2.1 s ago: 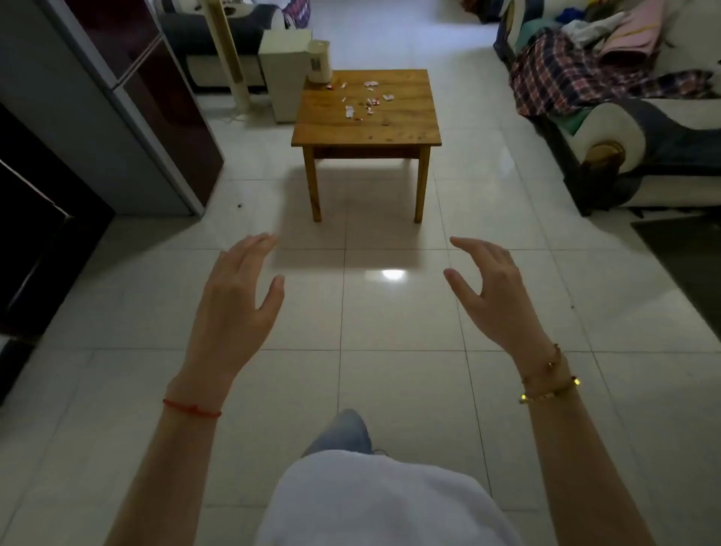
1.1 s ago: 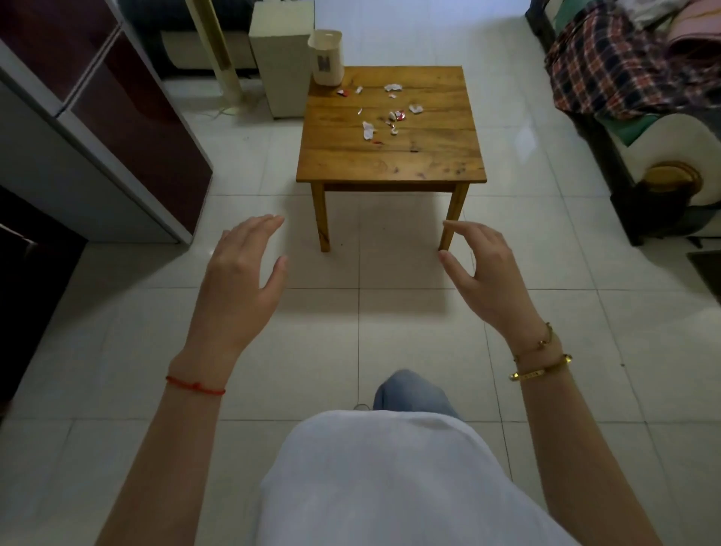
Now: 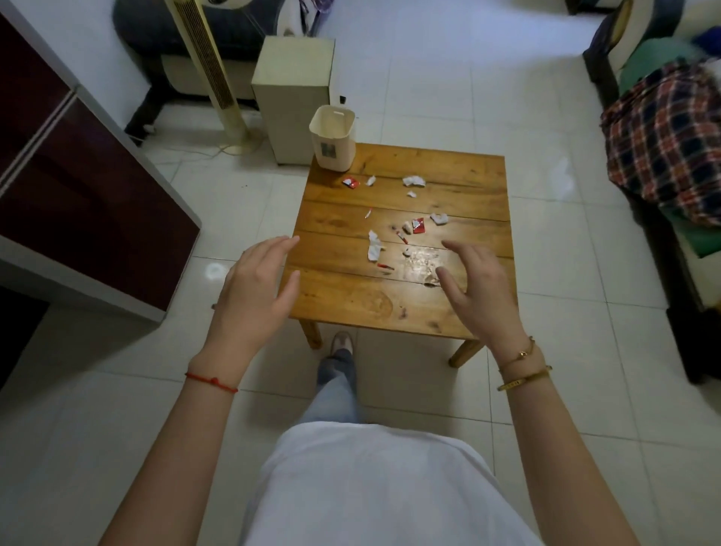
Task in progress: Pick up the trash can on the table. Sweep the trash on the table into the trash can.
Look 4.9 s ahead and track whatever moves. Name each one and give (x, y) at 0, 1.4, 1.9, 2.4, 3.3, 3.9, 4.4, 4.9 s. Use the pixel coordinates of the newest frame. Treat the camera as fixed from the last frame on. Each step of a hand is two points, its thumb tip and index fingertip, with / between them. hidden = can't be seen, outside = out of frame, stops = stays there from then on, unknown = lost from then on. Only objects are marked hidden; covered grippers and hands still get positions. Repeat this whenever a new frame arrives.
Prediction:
cream plastic trash can: (333, 137) (331, 135) (335, 144) (335, 175) (393, 331) (384, 351) (385, 354) (381, 363)
long white tissue scrap: (374, 250) (374, 250) (374, 250) (374, 250) (374, 250) (370, 252) (381, 285) (386, 306)
left hand: (295, 272)/(294, 236) (322, 131)/(303, 127) (317, 142)/(311, 136) (314, 170)/(311, 165) (371, 335)/(366, 320) (362, 357)/(358, 342) (362, 360)/(358, 348) (363, 368)/(356, 358)
right hand: (440, 269)/(444, 243) (374, 156)/(376, 152) (372, 162)/(374, 158) (386, 194)/(388, 189) (410, 264)/(408, 250) (375, 263)/(372, 247) (384, 298)/(381, 287) (394, 313)/(388, 299)

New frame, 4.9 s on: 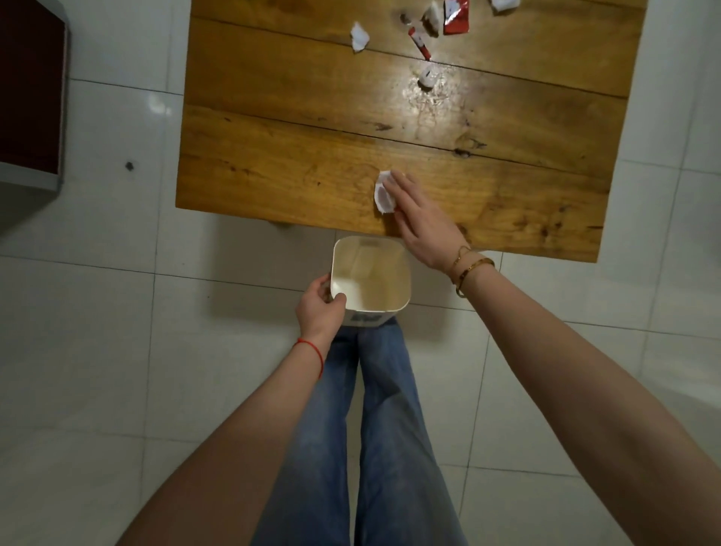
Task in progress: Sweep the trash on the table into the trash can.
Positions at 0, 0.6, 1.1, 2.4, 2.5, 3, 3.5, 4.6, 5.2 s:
cream plastic trash can: (371, 280) (365, 276) (399, 270) (407, 299) (410, 307) (511, 339) outside outside outside
long white tissue scrap: (384, 193) hidden hidden (395, 301) (394, 308) hidden hidden hidden hidden
left hand: (341, 299)/(332, 278) (343, 294)/(332, 271) (374, 286)/(357, 262) (383, 320)/(366, 294) (385, 329)/(366, 299) (475, 350)/(442, 300) outside/(718, 304) outside outside
right hand: (398, 211)/(390, 181) (382, 265)/(368, 240) (432, 132)/(439, 96) (437, 291)/(429, 263) (445, 297)/(438, 267) (593, 369)/(598, 325) outside outside outside

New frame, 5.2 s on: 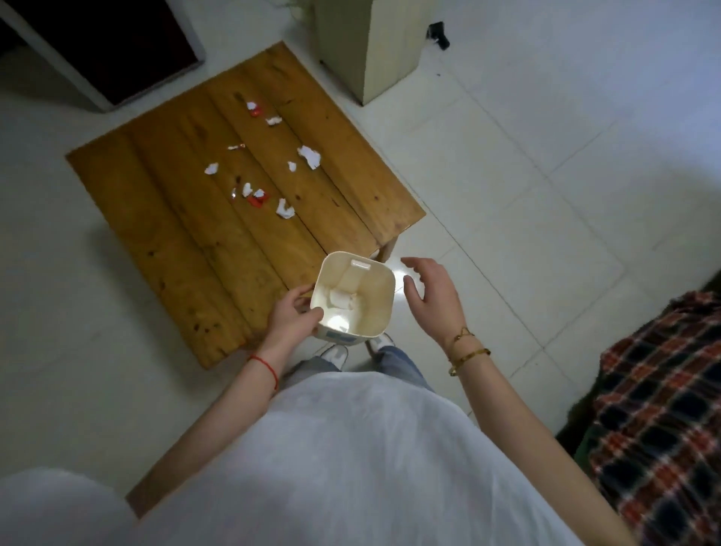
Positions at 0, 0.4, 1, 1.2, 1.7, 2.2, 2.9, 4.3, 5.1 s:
U-shaped white paper scrap: (285, 209) (285, 209) (285, 209) (282, 206) (294, 235) hidden hidden hidden hidden
red square wrapper: (257, 198) (257, 198) (257, 198) (257, 198) (257, 198) (257, 198) (249, 195) (334, 309) (331, 306)
red and white wrapper strip: (234, 193) (234, 193) (234, 193) (234, 193) (234, 193) (234, 193) (234, 193) (234, 193) (267, 237)
left hand: (320, 314)/(311, 284) (339, 339)/(322, 319) (337, 324)/(324, 313) (339, 325)/(327, 311) (337, 320)/(326, 311) (337, 317)/(325, 312) (337, 315)/(324, 306) (332, 305)/(321, 309) (333, 313)/(321, 306)
right hand: (407, 277)/(405, 262) (387, 253)/(377, 243) (306, 225)/(290, 206) (299, 222)/(282, 203) (316, 246)/(299, 236) (343, 288)/(323, 280) (255, 202)/(241, 183) (289, 229)/(274, 213) (262, 228)/(244, 215)

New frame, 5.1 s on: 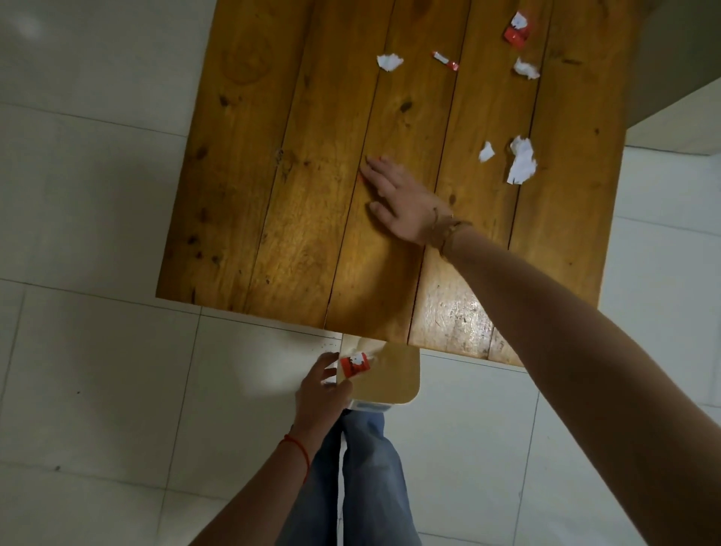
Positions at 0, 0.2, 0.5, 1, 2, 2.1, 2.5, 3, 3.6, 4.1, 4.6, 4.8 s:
cream plastic trash can: (379, 373) (379, 374) (378, 378) (368, 396) (475, 490) (505, 506) outside outside outside outside outside outside
red square wrapper: (356, 364) (356, 367) (355, 376) (349, 404) (445, 520) (476, 537) outside outside outside outside outside outside
red and white wrapper strip: (367, 218) (363, 242) (366, 303) (387, 349) (465, 515) (493, 529) outside outside outside outside outside outside
left hand: (349, 385)/(345, 358) (349, 384)/(343, 358) (361, 384)/(344, 363) (351, 410)/(341, 390) (427, 494)/(402, 422) (462, 509)/(434, 427) outside/(623, 476) outside outside outside outside outside
right hand: (371, 204)/(366, 166) (374, 269)/(367, 232) (381, 327)/(370, 288) (386, 410)/(374, 372) outside/(610, 537) outside outside outside outside outside outside outside

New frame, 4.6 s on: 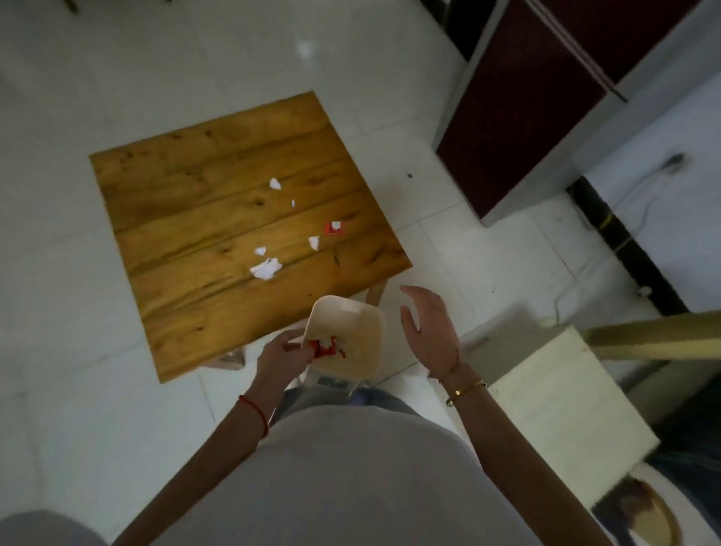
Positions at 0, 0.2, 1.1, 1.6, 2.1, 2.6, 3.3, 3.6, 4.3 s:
cream plastic trash can: (344, 341) (335, 342) (310, 342) (312, 338) (317, 339) (349, 323) (357, 313) (359, 319) (368, 302)
red square wrapper: (322, 348) (315, 353) (292, 348) (298, 346) (306, 348) (334, 331) (344, 320) (349, 328) (351, 320)
red and white wrapper strip: (341, 351) (332, 351) (302, 343) (308, 339) hidden hidden hidden hidden hidden
large crumpled white tissue: (266, 269) (266, 269) (263, 268) (279, 298) hidden hidden hidden hidden (367, 306)
tiny white paper scrap: (260, 251) (260, 251) (268, 272) (272, 284) hidden hidden hidden hidden hidden
small white paper scrap: (314, 242) (314, 242) (314, 242) (314, 242) (314, 242) (314, 242) (321, 273) (345, 313) hidden
left hand: (321, 348)/(311, 338) (314, 351)/(303, 344) (293, 360)/(286, 350) (298, 343)/(289, 348) (307, 344)/(297, 348) (335, 325)/(325, 330) (346, 323)/(335, 324) (352, 332)/(340, 330) (356, 319)/(339, 316)
right hand: (402, 307)/(402, 289) (380, 291)/(375, 275) (268, 259)/(254, 246) (290, 295)/(275, 284) (321, 332)/(307, 322) (338, 262)/(329, 248) (335, 278)/(321, 270) (361, 316)/(347, 311) (406, 288)/(394, 272)

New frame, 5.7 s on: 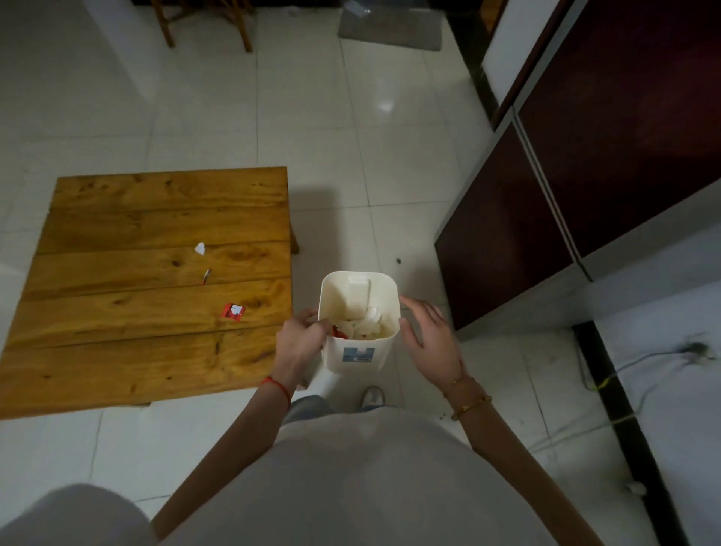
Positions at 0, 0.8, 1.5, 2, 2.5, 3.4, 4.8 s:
cream plastic trash can: (358, 319) (333, 183) (301, 179) (315, 233) (310, 272) (308, 263) (311, 251)
red square wrapper: (339, 332) (322, 198) (302, 195) (325, 246) (318, 287) (311, 277) (319, 264)
large crumpled white tissue: (367, 326) (341, 183) (304, 174) (316, 229) (309, 272) (302, 262) hidden
red and white square wrapper: (233, 311) (233, 311) (233, 311) (233, 311) (233, 311) (308, 260) (319, 252)
left hand: (329, 325)/(324, 314) (314, 193)/(308, 198) (304, 194)/(293, 195) (326, 244)/(316, 252) (313, 281)/(314, 294) (312, 273)/(307, 285) (320, 258)/(314, 269)
right hand: (404, 318)/(400, 297) (364, 154)/(357, 142) (284, 136)/(267, 138) (262, 208)/(247, 215) (239, 286)/(220, 296) (286, 255)/(273, 266) (319, 241)/(306, 254)

